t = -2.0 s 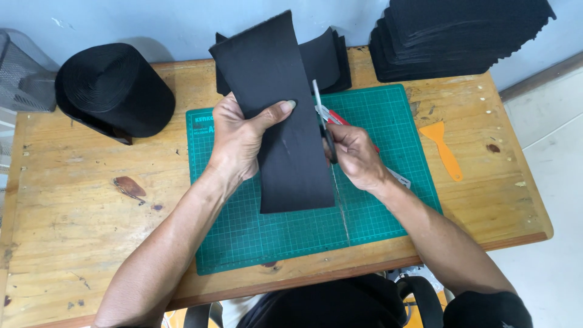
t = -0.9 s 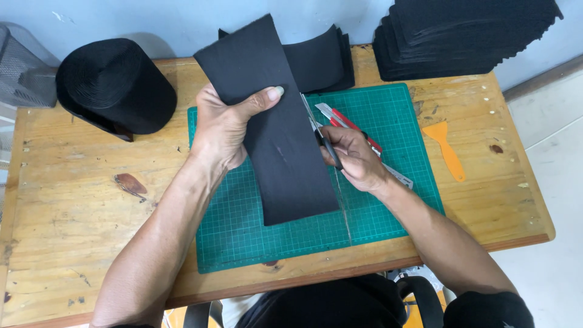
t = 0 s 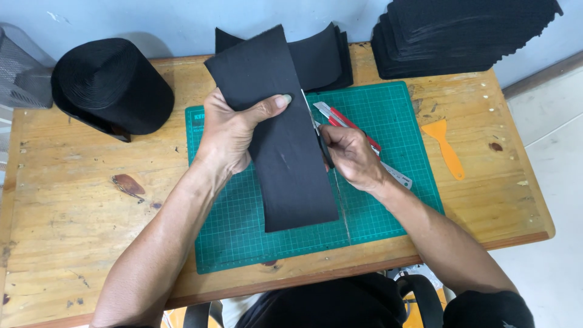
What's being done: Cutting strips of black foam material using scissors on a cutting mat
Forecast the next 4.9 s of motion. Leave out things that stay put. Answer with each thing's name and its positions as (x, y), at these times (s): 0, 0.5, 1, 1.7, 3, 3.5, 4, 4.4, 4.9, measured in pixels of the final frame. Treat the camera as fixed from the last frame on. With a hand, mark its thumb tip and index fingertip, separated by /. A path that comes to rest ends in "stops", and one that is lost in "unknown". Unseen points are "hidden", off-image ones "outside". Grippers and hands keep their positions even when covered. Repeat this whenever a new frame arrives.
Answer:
black foam strip: (278, 130) (281, 134) (283, 137) (283, 142) (284, 154) (285, 155) (284, 155) (289, 156) (291, 160)
left hand: (292, 94)/(272, 85) (297, 98)/(277, 88) (299, 101)/(281, 90) (285, 90)/(264, 80) (295, 97)/(275, 87) (293, 95)/(273, 87) (292, 99)/(272, 92) (299, 102)/(277, 94) (302, 106)/(282, 98)

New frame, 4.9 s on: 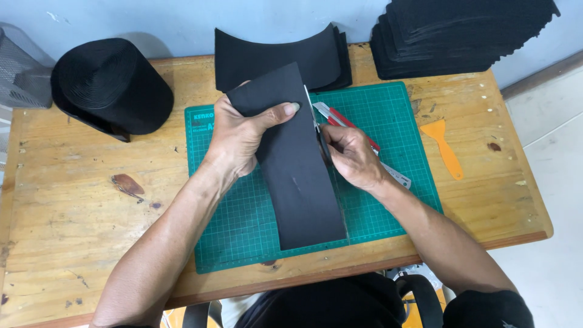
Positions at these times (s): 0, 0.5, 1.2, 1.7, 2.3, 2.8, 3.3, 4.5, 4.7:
black foam strip: (290, 158) (289, 163) (289, 169) (288, 169) (290, 171) (293, 174) (295, 174) (301, 180) (302, 182)
left hand: (301, 104)/(281, 96) (288, 96)/(270, 83) (287, 96)/(272, 84) (287, 94)/(273, 85) (293, 97)/(280, 88) (296, 103)/(285, 91) (291, 97)/(283, 86) (295, 106)/(286, 96) (297, 106)/(289, 96)
right hand: (308, 145)/(322, 159) (305, 158)/(322, 152) (309, 155)/(319, 161) (309, 149)/(319, 162) (308, 148)/(319, 163) (304, 146)/(318, 162) (306, 147)/(316, 163) (301, 148)/(314, 163) (298, 143)/(305, 163)

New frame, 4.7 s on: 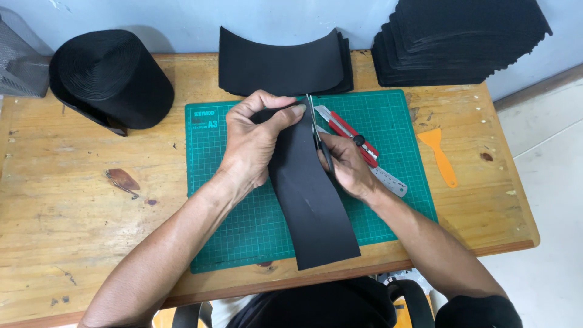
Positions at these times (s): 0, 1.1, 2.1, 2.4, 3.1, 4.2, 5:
black foam strip: (304, 184) (296, 171) (298, 177) (298, 177) (299, 178) stops
black-handled scissors: (317, 136) (330, 127) (316, 138) stops
left hand: (303, 108)/(295, 99) (292, 96)/(282, 85) (300, 104)/(287, 90) (299, 103)/(286, 90) (300, 108)/(289, 95) (304, 110)/(293, 97) (304, 111)/(294, 98)
right hand: (304, 146)/(309, 166) (319, 136)/(320, 152) (303, 153)/(317, 167) (310, 155)/(316, 169) (299, 153)/(312, 168) (303, 152)/(315, 168) (298, 152)/(309, 167)

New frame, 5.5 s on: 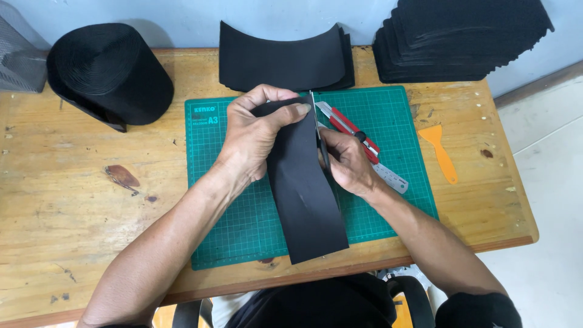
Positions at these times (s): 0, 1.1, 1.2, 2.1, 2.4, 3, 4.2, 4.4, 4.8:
black-handled scissors: (318, 133) (320, 130) (318, 133) (315, 132) (315, 131) (320, 131) (317, 130) (317, 130) (372, 99)
left hand: (309, 107)/(298, 95) (301, 95)/(290, 87) (305, 97)/(292, 90) (303, 103)/(287, 97) (303, 102)/(287, 97) (302, 99)/(287, 95) (304, 104)/(288, 99) (304, 103)/(287, 98) (307, 119)/(296, 96)
right hand: (301, 148)/(314, 163) (309, 147)/(316, 163) (305, 148)/(314, 163) (302, 151)/(315, 166) (302, 146)/(316, 163) (310, 147)/(317, 166) (302, 148)/(316, 163) (304, 145)/(320, 162) (343, 115)/(346, 100)

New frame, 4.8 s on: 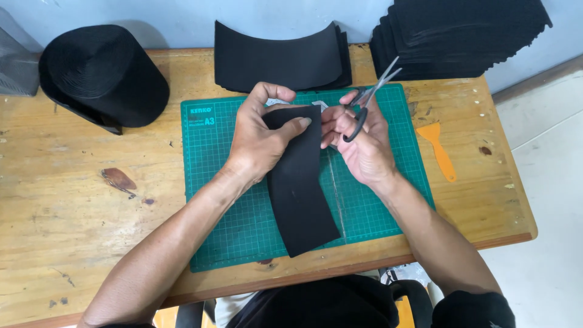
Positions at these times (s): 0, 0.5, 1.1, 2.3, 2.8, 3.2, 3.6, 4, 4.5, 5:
black foam strip: (295, 178) (285, 174) (291, 155) (291, 68) (225, 87) (163, 95) (167, 90) (174, 95) (175, 97) (179, 99)
black-handled scissors: (368, 98) (366, 90) (339, 107) (364, 95) (343, 112) (319, 133) (315, 132) stops
left hand: (303, 120)/(292, 97) (304, 128)/(298, 119) (284, 99)/(275, 99) (327, 162)/(321, 123) (283, 90)/(286, 99) (281, 88)/(267, 79) (289, 91)/(271, 81) (290, 86)/(279, 85) (291, 90)/(277, 86) (294, 92)/(283, 89)
right hand: (339, 115)/(342, 100) (339, 107)/(362, 96) (319, 124)/(339, 112) (339, 108)/(362, 99) (323, 131)/(325, 126) (310, 152)/(314, 163) (305, 149)/(308, 161) stops

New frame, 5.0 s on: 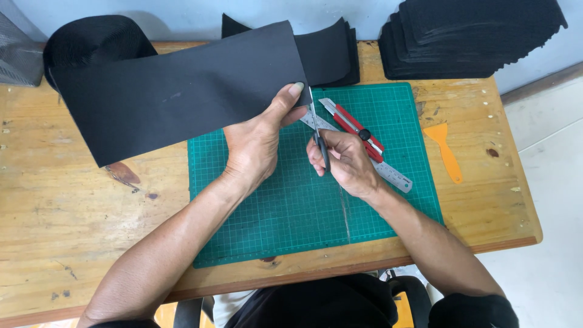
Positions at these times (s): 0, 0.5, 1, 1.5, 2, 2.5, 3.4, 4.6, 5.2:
black foam strip: (185, 94) (191, 93) (190, 94) (191, 94) (195, 92) (167, 92) (177, 92) (248, 102) (259, 154)
black-handled scissors: (318, 131) (319, 132) (322, 128) (318, 131) (319, 128) (320, 130) (317, 132) (352, 106) (338, 112)
left hand: (302, 90)/(290, 86) (305, 94)/(290, 88) (304, 93)/(287, 85) (305, 96)/(290, 90) (310, 98)/(294, 91) (285, 78)/(282, 79) (300, 81)/(294, 87) (331, 118)/(312, 100) (293, 129)/(303, 110)
right hand: (308, 149)/(312, 161) (309, 150)/(312, 162) (311, 145)/(313, 160) (306, 147)/(310, 159) (306, 145)/(311, 158) (310, 147)/(313, 162) (305, 151)/(310, 163) (333, 123)/(349, 108) (320, 134)/(339, 114)

